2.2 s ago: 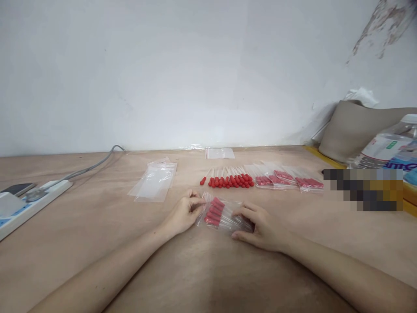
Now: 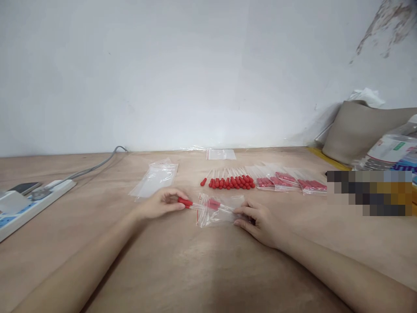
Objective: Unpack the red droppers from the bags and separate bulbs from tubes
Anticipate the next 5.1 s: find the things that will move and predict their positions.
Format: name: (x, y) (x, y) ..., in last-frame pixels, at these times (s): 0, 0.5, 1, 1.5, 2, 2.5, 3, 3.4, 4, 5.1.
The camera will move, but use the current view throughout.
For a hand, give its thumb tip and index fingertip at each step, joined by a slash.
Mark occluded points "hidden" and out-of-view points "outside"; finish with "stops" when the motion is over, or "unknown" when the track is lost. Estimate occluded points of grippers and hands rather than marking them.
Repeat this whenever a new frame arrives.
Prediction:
clear zip bag: (220, 211) (220, 211) (220, 211) (220, 211) (220, 213) (220, 211) (219, 210) (219, 211) (221, 212) (152, 182)
bunch of red droppers: (190, 204) (184, 172) (202, 180) (204, 182) (204, 182) (204, 182) (204, 182) hidden hidden hidden
bunch of red droppers: (218, 205) (217, 205) (217, 205) (217, 205) (215, 208) (202, 204) (193, 163) (212, 178) (209, 180) hidden
left hand: (184, 205)/(187, 202) (188, 174)/(187, 172) (207, 178)/(204, 179) (196, 183)/(195, 183) (207, 214)/(211, 201) (201, 207)/(204, 202) (192, 169)/(196, 164) (213, 180)/(215, 180) (209, 229)/(219, 209) (142, 183)/(133, 177)
right hand: (238, 221)/(233, 215) (237, 221)/(232, 215) (238, 221)/(232, 216) (239, 222)/(233, 214) (240, 220)/(232, 213) (240, 219)/(233, 212) (240, 219)/(233, 214) (240, 219)/(233, 213) (238, 225)/(225, 209) (282, 186)/(278, 186)

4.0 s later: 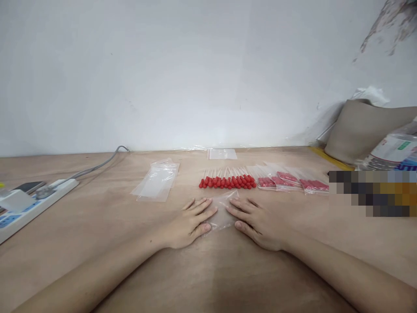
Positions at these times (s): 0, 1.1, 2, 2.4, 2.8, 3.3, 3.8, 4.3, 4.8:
clear zip bag: (222, 211) (154, 181) stops
clear zip bag: (285, 178) (285, 179) (250, 225) (228, 215) (229, 219) (230, 226) (231, 233) (222, 214) (222, 213)
left hand: (210, 228)/(220, 209) (143, 183)/(135, 177) (225, 222)/(227, 213) (218, 213)/(218, 205) (218, 213)/(216, 207) (215, 209)/(212, 206) (213, 211)/(213, 207) (207, 206)/(213, 207) (210, 220)/(217, 209)
right hand: (239, 225)/(226, 208) (284, 186)/(280, 185) (224, 210)/(222, 200) (212, 196)/(210, 190) (215, 205)/(205, 205) (216, 204)/(213, 208) (215, 206)/(212, 212) (234, 227)/(231, 218) (238, 216)/(232, 210)

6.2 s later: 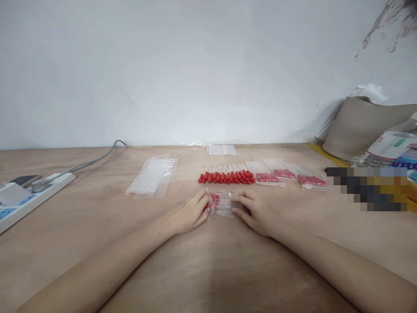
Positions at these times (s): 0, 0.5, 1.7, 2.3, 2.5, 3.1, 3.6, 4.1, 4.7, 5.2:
bunch of red droppers: (214, 203) (212, 204) (190, 205) (193, 173) (196, 174) (193, 175) (185, 173) stops
bunch of red droppers: hidden hidden (215, 200) (216, 200) (215, 201) (215, 202) (215, 202) (215, 203) (210, 204) (180, 180)
left hand: (209, 209)/(211, 208) (208, 208)/(210, 208) (192, 211)/(188, 208) (197, 167)/(195, 165) (201, 165)/(198, 164) (198, 170)/(191, 172) (199, 195)/(197, 198) (214, 211)/(216, 197) (206, 205)/(209, 206) (178, 175)/(178, 173)

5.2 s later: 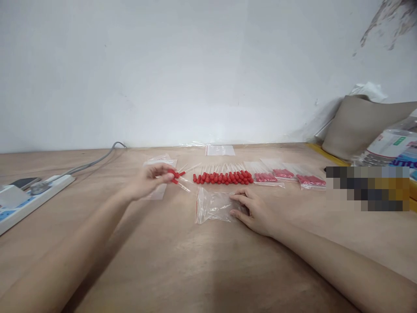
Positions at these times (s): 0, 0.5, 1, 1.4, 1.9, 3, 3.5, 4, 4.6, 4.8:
clear zip bag: (216, 205) (216, 205) (216, 205) (217, 205) (216, 206) (219, 209) (219, 210) (174, 183) (150, 180) (153, 179)
clear zip bag: (263, 174) (263, 174) (263, 174) (263, 174) (263, 174) (263, 174) (263, 174) (263, 173) (291, 151) (289, 162)
bunch of red droppers: (181, 173) hidden hidden hidden (186, 169) (192, 177) stops
bunch of red droppers: (177, 181) (193, 158) (199, 171) (199, 176) (199, 176) (199, 176) hidden hidden hidden hidden
left hand: (175, 177)/(176, 174) (189, 164)/(194, 162) (199, 174)/(201, 170) (191, 167)/(191, 165) (187, 176)/(185, 167) (206, 216)/(213, 199) (204, 216)/(205, 195) (169, 175)/(163, 166) (142, 181)/(141, 176) (149, 175)/(148, 168)
right hand: (234, 212)/(229, 200) (234, 212)/(228, 200) (235, 212)/(228, 200) (234, 212)/(229, 201) (234, 212)/(228, 201) (231, 215)/(225, 199) (255, 186)/(249, 182) (268, 180)/(270, 184) (294, 150)/(297, 153) (284, 152)/(287, 158)

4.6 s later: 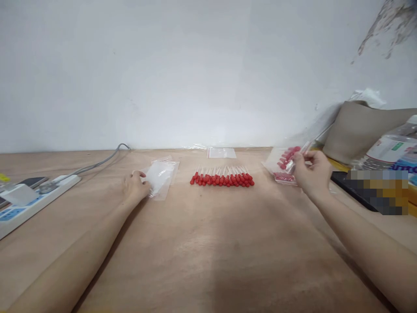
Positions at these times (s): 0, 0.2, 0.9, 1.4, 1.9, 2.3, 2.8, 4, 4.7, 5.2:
clear zip bag: (291, 155) (289, 165) (222, 208) (219, 207) (225, 216) (227, 222) (230, 229) (224, 211) stops
bunch of red droppers: hidden hidden hidden hidden hidden hidden (220, 223) (220, 215) (220, 213) (217, 209)
left hand: (146, 182)/(145, 177) (153, 176)/(152, 170) (217, 198)/(220, 200) (213, 207)/(210, 202) (214, 215)/(213, 208) (212, 207)/(210, 206) (209, 208)/(208, 205) (209, 217)/(225, 213) (212, 215)/(224, 209) (211, 216)/(220, 206)
right hand: (295, 154)/(297, 156) (284, 156)/(287, 162) (212, 208)/(208, 208) (218, 206)/(214, 196) (213, 205)/(208, 208) (215, 204)/(212, 210) (216, 206)/(214, 210) (234, 213)/(233, 206) stops

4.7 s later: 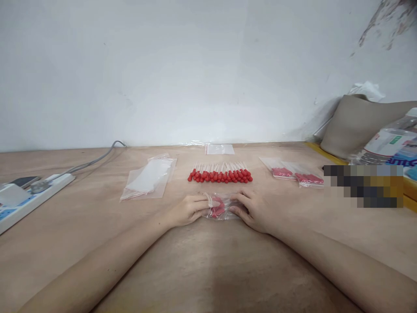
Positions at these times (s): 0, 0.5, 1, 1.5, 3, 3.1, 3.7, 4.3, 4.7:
bunch of red droppers: (218, 210) (215, 206) (159, 157) (197, 172) (196, 173) (196, 173) (196, 173) (196, 173) hidden
bunch of red droppers: (219, 200) (219, 200) (217, 199) (217, 199) (216, 200) (216, 201) (198, 204) (174, 174) (209, 154)
left hand: (210, 212)/(222, 206) (209, 212)/(218, 203) (155, 164)/(157, 154) (203, 176)/(203, 169) (214, 204)/(220, 197) (212, 204)/(217, 200) (202, 210)/(201, 202) (170, 176)/(171, 176) (206, 158)/(206, 158)

